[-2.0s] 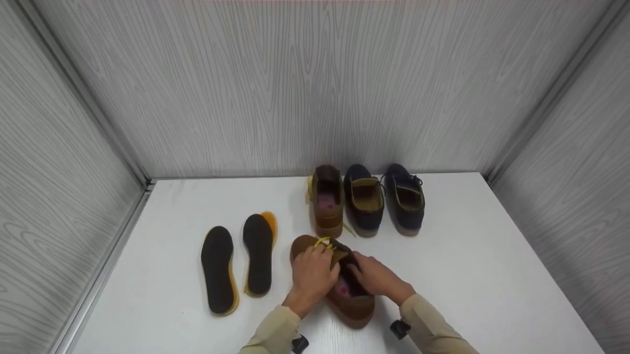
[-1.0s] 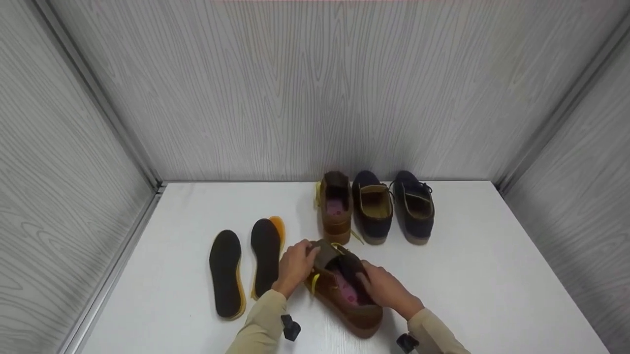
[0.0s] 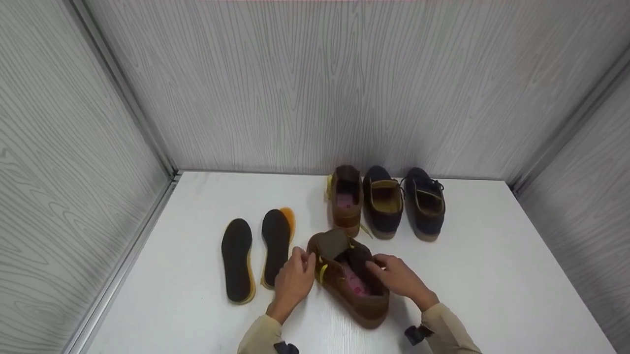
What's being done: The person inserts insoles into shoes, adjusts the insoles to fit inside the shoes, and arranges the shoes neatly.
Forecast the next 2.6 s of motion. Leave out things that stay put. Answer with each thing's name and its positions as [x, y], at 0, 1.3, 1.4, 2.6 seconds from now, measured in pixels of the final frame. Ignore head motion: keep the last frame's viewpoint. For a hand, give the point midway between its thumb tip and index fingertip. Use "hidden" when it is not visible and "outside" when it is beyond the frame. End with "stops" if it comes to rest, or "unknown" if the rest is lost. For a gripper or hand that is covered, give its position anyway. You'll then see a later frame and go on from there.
black insole: [236, 259] [238, 258] [238, 258] [262, 253]
left hand: [306, 252] [240, 242] [236, 240] [260, 243]
right hand: [362, 259] [371, 282] [369, 282] [386, 241]

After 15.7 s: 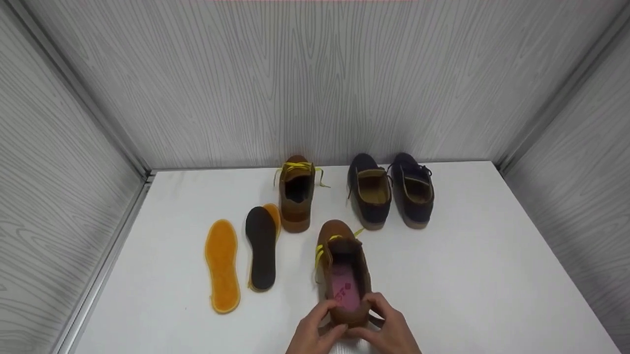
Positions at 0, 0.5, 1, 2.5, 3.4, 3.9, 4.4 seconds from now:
brown shoe with yellow laces: [344, 274] [343, 285] stops
black insole: [261, 247] [261, 247] [261, 247] [261, 248] [250, 252] [304, 307] [323, 320]
left hand: [341, 307] [329, 299] [337, 242] [275, 228] [250, 242] [303, 289] [321, 308]
right hand: [349, 308] [358, 294] [349, 261] [355, 272] [358, 276] [358, 278] [357, 284]

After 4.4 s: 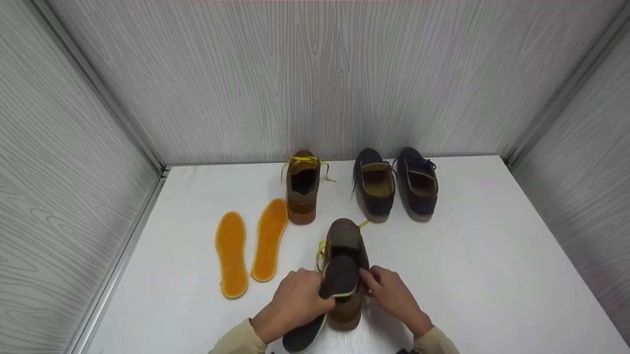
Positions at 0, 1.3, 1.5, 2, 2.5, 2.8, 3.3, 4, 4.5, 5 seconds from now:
black insole: [323, 302] hidden hidden [339, 261] [341, 270] [341, 265] [341, 277] [342, 256] stops
left hand: [322, 293] [342, 265] [341, 266] [339, 281] [325, 294] [332, 292] [324, 283] [338, 280] [340, 274] [341, 275]

